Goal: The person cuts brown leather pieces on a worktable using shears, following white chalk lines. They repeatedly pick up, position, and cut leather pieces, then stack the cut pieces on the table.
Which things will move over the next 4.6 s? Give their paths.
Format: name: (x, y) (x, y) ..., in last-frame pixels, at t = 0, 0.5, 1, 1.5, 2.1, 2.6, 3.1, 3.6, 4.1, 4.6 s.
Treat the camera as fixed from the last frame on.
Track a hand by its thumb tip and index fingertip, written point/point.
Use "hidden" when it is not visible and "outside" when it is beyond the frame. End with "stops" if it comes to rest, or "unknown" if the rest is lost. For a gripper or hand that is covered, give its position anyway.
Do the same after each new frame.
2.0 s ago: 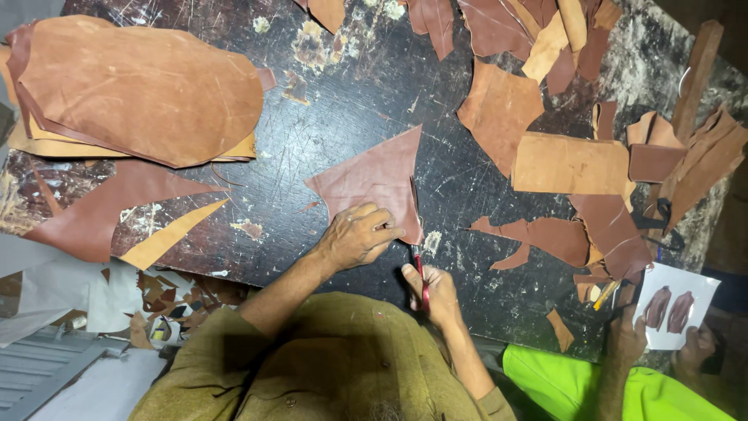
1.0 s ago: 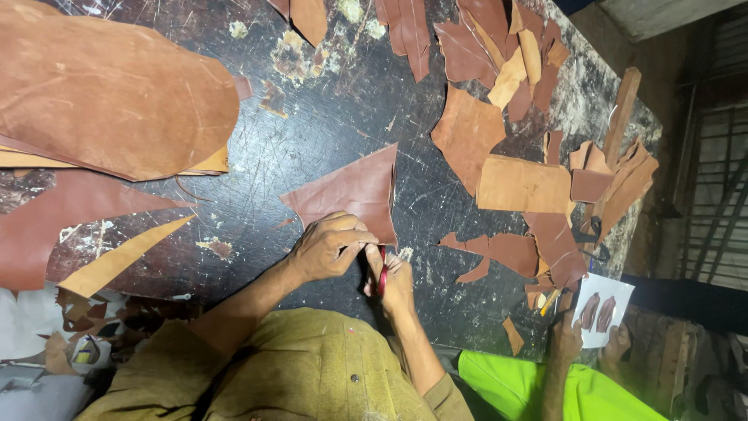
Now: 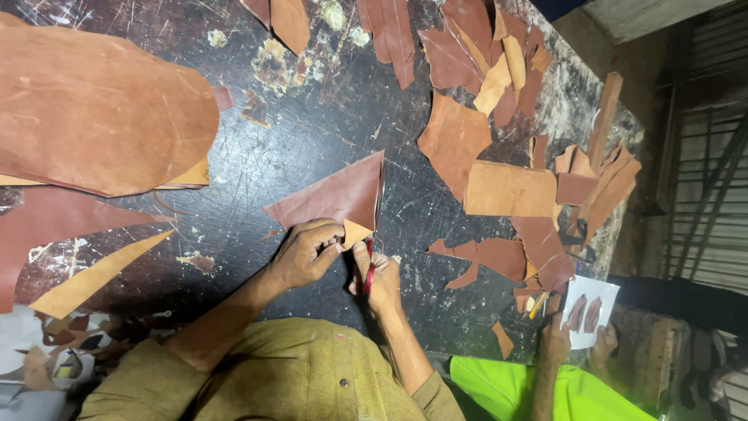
red-handled shears: (373, 243) (371, 244) (406, 227) stops
brown angular leather piece: (337, 202) (338, 198) (334, 204) (327, 245) (310, 263) hidden hidden hidden hidden hidden
tan angular leather piece: (453, 138) (453, 138) (455, 135) (365, 176) (334, 208) (334, 210) (63, 118) (58, 112) stops
rectangular leather piece: (510, 191) (510, 191) (510, 191) (510, 191) (510, 191) (510, 191) (510, 191) (506, 194) (415, 193) (340, 232)
left hand: (339, 247)/(339, 238) (339, 246)/(341, 237) (373, 272)/(374, 221) (302, 247)/(283, 215) (327, 232)/(307, 206) (345, 228)/(340, 192) (85, 150)/(37, 74) (319, 261)/(320, 248) (376, 285)/(372, 225) (302, 259)/(296, 256)
right hand: (357, 238)/(357, 271) (357, 231)/(353, 259) (436, 194)/(445, 183) (384, 228)/(390, 212) (355, 276)/(363, 250) (359, 278)/(375, 254) (359, 275)/(376, 251) (486, 213)/(498, 206) (483, 256)/(488, 246) (427, 249)/(421, 246)

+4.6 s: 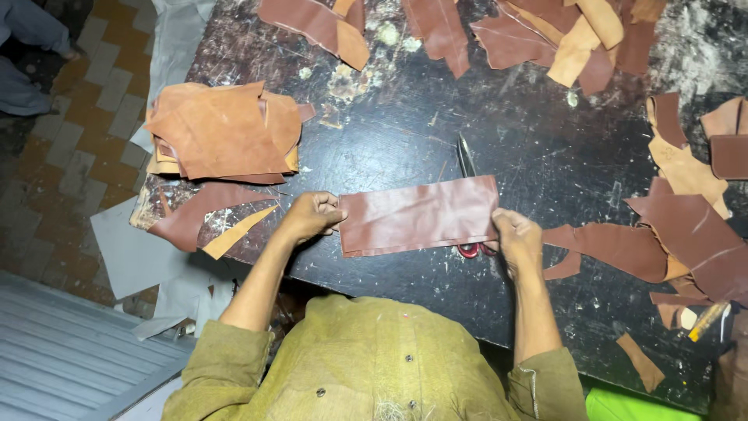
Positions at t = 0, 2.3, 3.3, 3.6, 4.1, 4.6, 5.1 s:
tan angular leather piece: (213, 126) hidden hidden hidden hidden hidden (449, 115)
rectangular leather piece: (418, 216) (243, 131) (243, 131) (243, 131) (236, 130) (239, 83) (378, 136)
long chalk-marked leather piece: (619, 248) (630, 252) (648, 130) (440, 192) (429, 217) (423, 224) (429, 231)
right hand: (488, 213)/(485, 212) (605, 236)/(626, 222) (693, 117)/(684, 119) (427, 254)/(420, 242) (442, 278)/(444, 265) (461, 286)/(453, 280) (536, 301)/(516, 291)

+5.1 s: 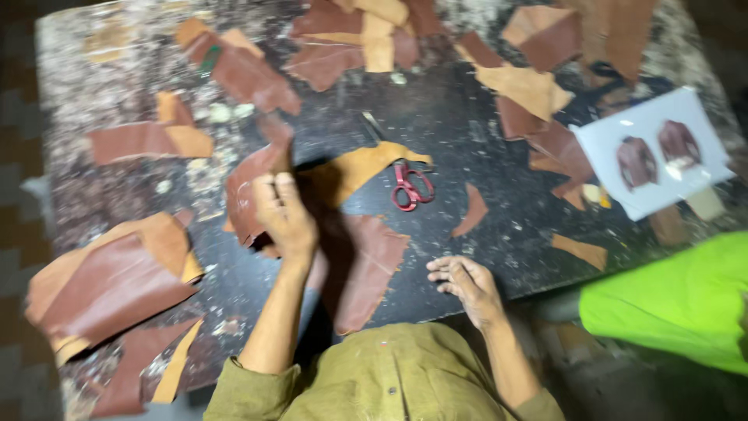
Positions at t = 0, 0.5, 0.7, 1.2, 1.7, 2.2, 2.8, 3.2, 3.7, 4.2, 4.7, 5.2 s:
tan angular leather piece: (267, 158) (293, 196) (293, 196) (269, 191) (278, 194) (258, 189) (224, 200) outside (105, 264) stops
rectangular leather piece: (251, 199) (497, 193) stops
long chalk-marked leather piece: (356, 257) (356, 257) (356, 257) (356, 257) (356, 257) (356, 257) (356, 257) (356, 257) (356, 257) (348, 244) (325, 208) (365, 205)
left hand: (285, 175)/(287, 174) (456, 302)/(469, 286) (349, 223)/(352, 211) (293, 230)/(272, 210) (308, 232)/(290, 216) (236, 198)/(245, 201) (199, 205)/(193, 201) (25, 257)/(22, 243) (257, 231)/(239, 226) (319, 265)/(305, 257) (313, 224)/(287, 205) (313, 160)/(328, 170)
right hand: (451, 261)/(435, 261) (452, 304)/(450, 285) (437, 305)/(433, 295) (431, 289)/(426, 273) (572, 225)/(530, 186) (530, 213)/(523, 199) (431, 232)/(435, 225) (444, 247)/(446, 241) (381, 192)/(380, 180) (328, 152)/(317, 144) (339, 144)/(339, 126) (389, 257)/(397, 228)

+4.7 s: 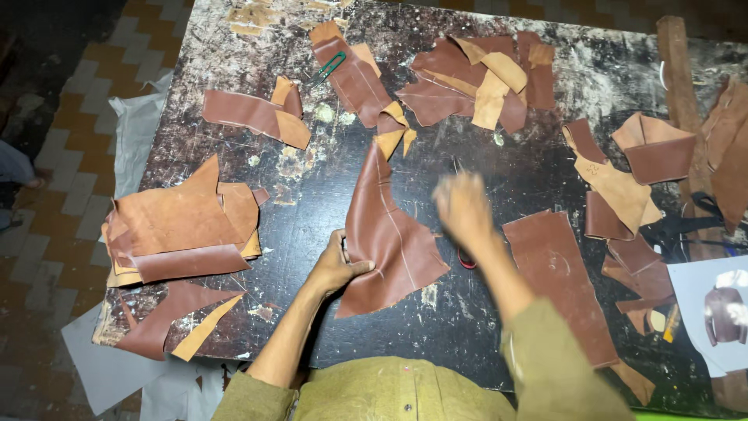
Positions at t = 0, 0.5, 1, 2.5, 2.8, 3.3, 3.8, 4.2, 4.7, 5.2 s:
red-handled shears: (465, 251) (465, 251) (465, 251) (486, 287) (481, 404) (433, 369) (427, 356) (417, 344) (406, 317) (398, 293)
long chalk-marked leather piece: (386, 240) (424, 252) (413, 247) (387, 228) (382, 246) (384, 254) stops
left hand: (379, 259)/(360, 230) (405, 202)/(412, 213) (433, 163)/(440, 138) (389, 322)/(393, 312) (388, 346)/(392, 338) (384, 357)/(393, 348) (380, 356)/(390, 347) (376, 357)/(385, 348) (373, 363)/(382, 355) (366, 369)/(379, 359)
right hand: (432, 195)/(439, 179) (438, 316)/(451, 288) (435, 351)/(457, 326) (473, 313)/(488, 318) outside (426, 400)/(437, 414) (420, 386)/(429, 406) (407, 360)/(416, 382) (397, 331)/(407, 352) (372, 306)/(392, 324)

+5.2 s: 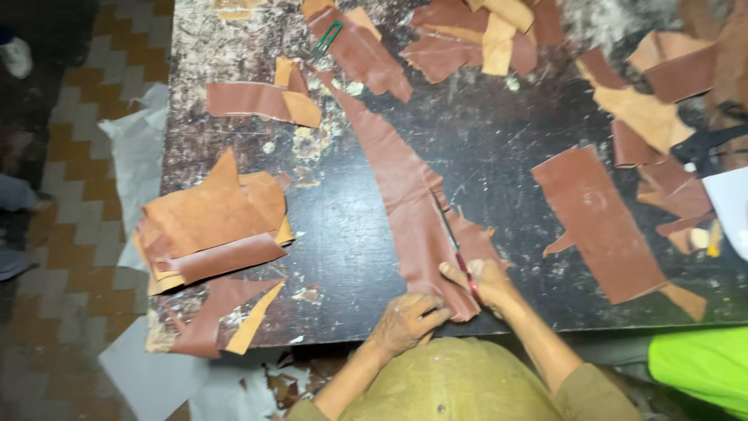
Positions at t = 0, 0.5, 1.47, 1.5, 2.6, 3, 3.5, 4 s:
red-handled shears: (455, 243) (443, 224) (437, 229) (435, 225) (429, 230) (570, 230) (493, 251) (535, 182)
long chalk-marked leather piece: (415, 216) (410, 216) (339, 271) (335, 269) (341, 267) (373, 223) (419, 157) (403, 225)
jagged leather offcut: hidden hidden (468, 227) (468, 227) (468, 227) (534, 245) (504, 222) (504, 222)
left hand: (433, 326)/(446, 313) (434, 327)/(447, 316) (399, 241)/(387, 225) (398, 241)/(386, 226) (392, 236)/(390, 229) (358, 191)/(357, 186) (405, 221)/(410, 218) (403, 270)/(399, 268)
right hand: (429, 262)/(450, 278) (419, 228)/(440, 233) (438, 241)/(462, 260) (437, 241)/(462, 258) (415, 246)/(450, 250) (540, 233)/(540, 256) (491, 281)/(509, 290) (518, 197)/(517, 210)

